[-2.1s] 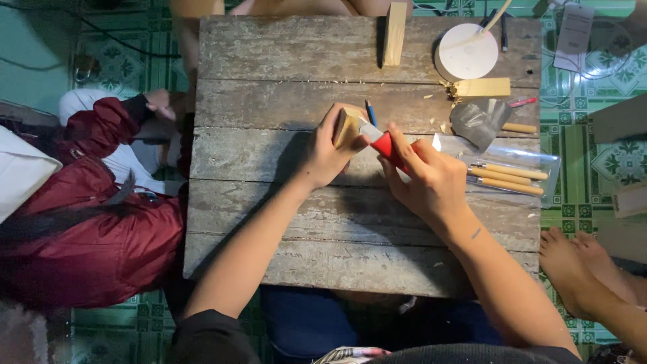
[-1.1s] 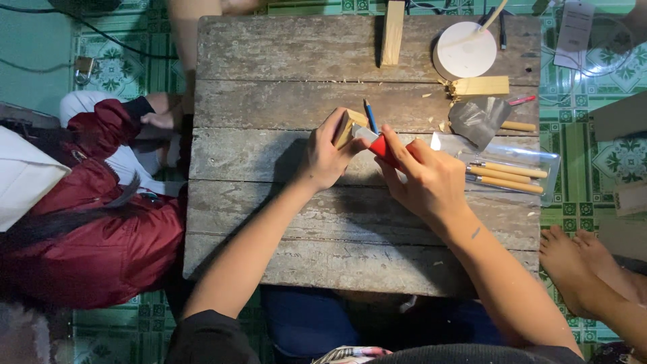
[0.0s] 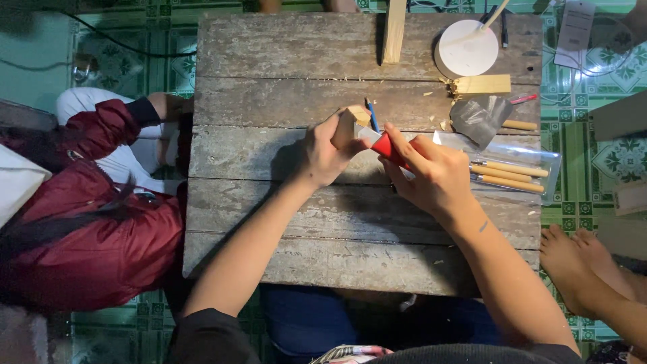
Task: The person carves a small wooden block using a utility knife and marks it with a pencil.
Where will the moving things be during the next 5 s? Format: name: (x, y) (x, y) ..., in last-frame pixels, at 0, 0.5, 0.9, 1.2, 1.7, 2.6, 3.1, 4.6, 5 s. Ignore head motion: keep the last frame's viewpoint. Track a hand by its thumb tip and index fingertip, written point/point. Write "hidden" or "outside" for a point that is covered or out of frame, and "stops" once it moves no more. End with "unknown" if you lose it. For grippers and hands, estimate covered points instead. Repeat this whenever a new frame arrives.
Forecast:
small carved wooden block: (351, 124) (347, 126) (350, 129) (351, 129) (350, 126) (348, 122) (350, 121) (338, 132) (338, 130)
red utility knife: (385, 147) (386, 141) (388, 148) (388, 150) (387, 149) (384, 146) (384, 145) (421, 128) (397, 123)
left hand: (378, 142)/(368, 115) (375, 135)/(356, 127) (376, 150)/(367, 116) (375, 155)/(367, 115) (374, 150)/(360, 118) (373, 146)/(358, 113) (374, 139)/(357, 117) (329, 112)/(356, 119) (335, 116)/(358, 112)
right hand: (391, 159)/(386, 128) (390, 155)/(391, 121) (394, 162)/(388, 132) (394, 163)/(387, 134) (395, 162)/(386, 132) (394, 155)/(386, 127) (390, 152)/(385, 124) (416, 143)/(432, 97) (398, 148)/(403, 101)

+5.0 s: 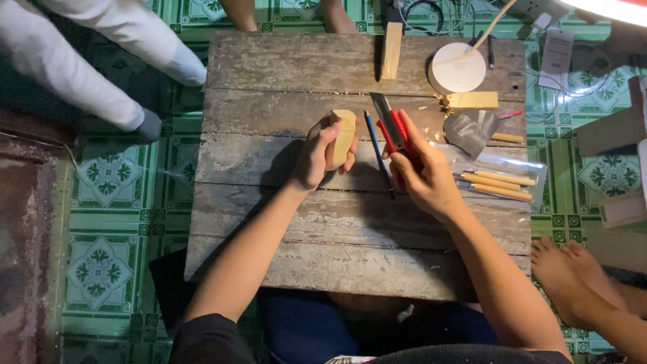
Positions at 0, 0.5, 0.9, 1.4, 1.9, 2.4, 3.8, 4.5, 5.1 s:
red utility knife: (395, 131) (395, 131) (383, 150) (381, 154) (382, 154) (384, 150) (379, 157) (393, 146) (383, 159)
left hand: (337, 125)/(359, 122) (339, 125)/(357, 120) (365, 155)/(364, 123) (375, 159)/(366, 127) (376, 159)/(361, 136) (376, 150)/(360, 132) (367, 159)/(361, 133) (359, 151)/(364, 124) (355, 156)/(365, 131)
right hand: (396, 155)/(401, 112) (396, 154)/(396, 115) (389, 165)/(383, 134) (390, 164)/(383, 138) (393, 164)/(384, 137) (393, 161)/(387, 134) (385, 169)/(381, 140) (393, 159)/(397, 126) (384, 171)/(385, 144)

